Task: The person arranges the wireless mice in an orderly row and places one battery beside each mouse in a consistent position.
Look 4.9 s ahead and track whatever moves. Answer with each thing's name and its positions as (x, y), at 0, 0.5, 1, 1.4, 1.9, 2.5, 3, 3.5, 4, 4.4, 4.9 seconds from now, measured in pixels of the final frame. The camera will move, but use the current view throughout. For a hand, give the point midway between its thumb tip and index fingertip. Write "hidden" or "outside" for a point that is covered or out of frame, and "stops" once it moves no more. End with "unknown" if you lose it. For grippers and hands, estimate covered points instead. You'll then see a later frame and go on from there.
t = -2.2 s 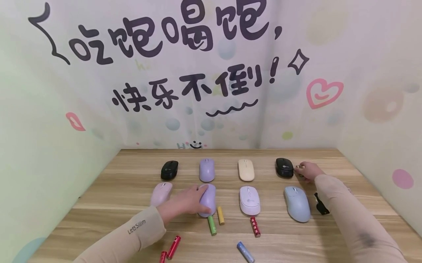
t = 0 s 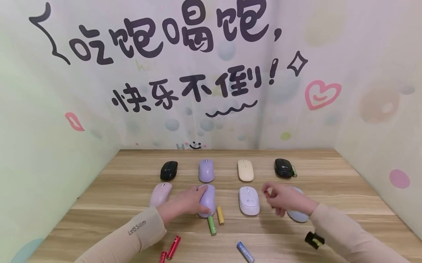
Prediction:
red battery with white dots: (267, 194) (319, 192) (310, 195) (309, 196) (311, 199) stops
blue battery: (245, 252) (245, 252) (245, 252) (245, 252) (245, 252) (245, 252) (243, 255) (241, 251) (256, 172) (261, 165) (258, 167)
right hand: (264, 199) (312, 192) (307, 202) (305, 201) (308, 186) (245, 234) (235, 260) (236, 257) (252, 176) (259, 167) (256, 168)

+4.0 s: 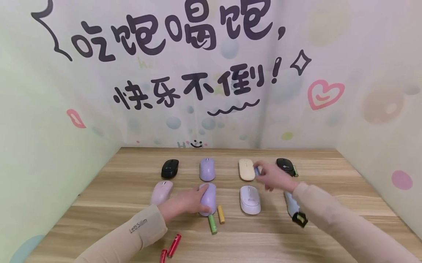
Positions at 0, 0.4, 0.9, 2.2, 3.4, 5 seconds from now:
blue battery: (257, 172) (262, 164) (259, 167) (262, 170) stops
yellow battery: (221, 214) (221, 214) (221, 214) (221, 214) hidden (268, 185)
right hand: (253, 175) (260, 167) (257, 168) (226, 189) (220, 213) (266, 191)

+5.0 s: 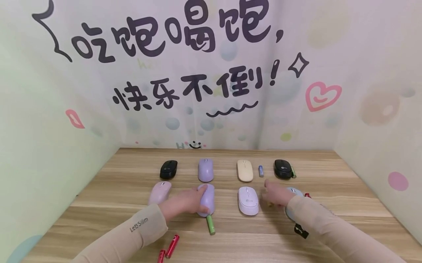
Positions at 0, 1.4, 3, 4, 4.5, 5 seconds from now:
yellow battery: (266, 186) (267, 199) stops
red battery: (172, 246) (172, 246) (173, 237) hidden hidden (180, 169)
left hand: (207, 198) (172, 241) (179, 224) (187, 167) (187, 170) (174, 168)
right hand: (264, 192) (295, 193) stops

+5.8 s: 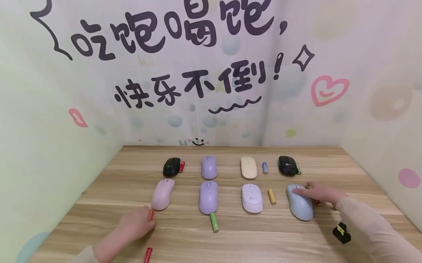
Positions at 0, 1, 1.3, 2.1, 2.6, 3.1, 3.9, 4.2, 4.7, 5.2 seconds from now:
red battery: (148, 255) (148, 255) (148, 255) (148, 255) (148, 255) hidden hidden hidden (199, 175) (217, 154)
orange battery: (150, 216) (170, 194) (177, 187) (176, 191) stops

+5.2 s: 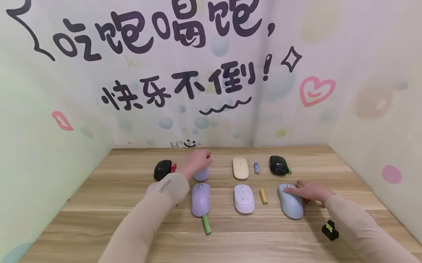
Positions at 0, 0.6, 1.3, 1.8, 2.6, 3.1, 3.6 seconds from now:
red battery: (208, 156) hidden hidden (216, 169) stops
left hand: (210, 156) (220, 167) (218, 170) (218, 159) (209, 228) (213, 226) (216, 221)

